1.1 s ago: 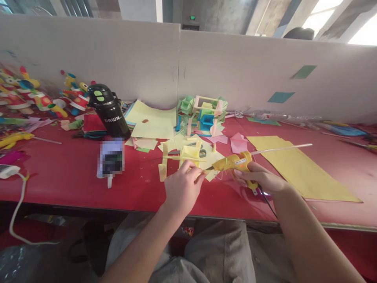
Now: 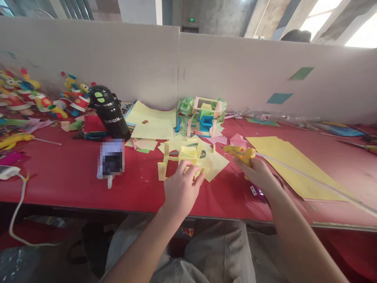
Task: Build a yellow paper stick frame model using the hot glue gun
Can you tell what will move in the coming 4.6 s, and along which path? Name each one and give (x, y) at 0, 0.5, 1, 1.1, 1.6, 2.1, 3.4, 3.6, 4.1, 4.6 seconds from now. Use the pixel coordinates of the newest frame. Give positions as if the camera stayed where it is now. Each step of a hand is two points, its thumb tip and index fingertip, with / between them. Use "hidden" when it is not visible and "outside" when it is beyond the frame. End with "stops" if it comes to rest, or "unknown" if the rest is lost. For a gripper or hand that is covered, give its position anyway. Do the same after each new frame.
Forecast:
yellow hot glue gun: (243, 153) (232, 157) stops
left hand: (202, 174)/(199, 172) (152, 173)/(150, 166) (151, 166)/(151, 154) (152, 164)/(152, 151) (158, 167)/(163, 147) (161, 166)/(166, 147) (166, 165)/(168, 154) (167, 165)/(168, 154) (168, 163)/(169, 153) (167, 160)/(169, 153)
right hand: (232, 158)/(242, 169) (225, 164)/(232, 164) (233, 169)/(235, 168) (233, 169)/(236, 168) (225, 173)/(224, 171) (204, 161)/(202, 158) stops

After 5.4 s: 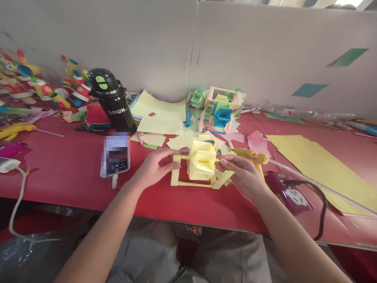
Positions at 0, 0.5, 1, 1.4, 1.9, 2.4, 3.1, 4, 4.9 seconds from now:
left hand: (181, 164)/(180, 154) (181, 164)/(180, 158) (181, 166)/(181, 154) (181, 165)/(180, 158) (180, 162)/(177, 163) (179, 162)/(176, 164) (181, 161)/(179, 159) (179, 158)/(176, 159) (177, 157)/(177, 155)

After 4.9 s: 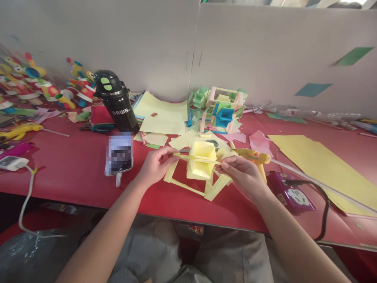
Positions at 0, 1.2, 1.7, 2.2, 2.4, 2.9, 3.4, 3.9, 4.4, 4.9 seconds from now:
yellow paper frame model with wheel: (199, 166) (193, 158) stops
left hand: (180, 156)/(179, 155) (174, 152)/(173, 153) stops
right hand: (223, 164)/(222, 163) (215, 170)/(217, 174) (214, 167)/(219, 169) (212, 168)/(216, 138) (212, 169)/(211, 145) (212, 167)/(206, 153) (212, 162)/(208, 155) (213, 159)/(211, 156) stops

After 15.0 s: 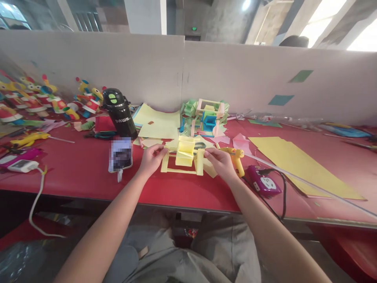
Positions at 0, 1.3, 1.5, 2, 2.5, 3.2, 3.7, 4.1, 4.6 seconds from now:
yellow paper frame model with wheel: (184, 155) (186, 155) (187, 149) (184, 137) stops
left hand: (168, 148)/(167, 150) (169, 150)/(167, 153) (168, 143)/(167, 146) (166, 136)/(165, 139) (170, 138)/(171, 140) stops
right hand: (204, 152)/(202, 152) (204, 151)/(203, 154) (205, 145)/(205, 149) (203, 144)/(203, 133) (195, 150)/(197, 138) (195, 150)/(193, 150) (197, 149)/(195, 155) (196, 149)/(195, 156) (196, 149)/(195, 148)

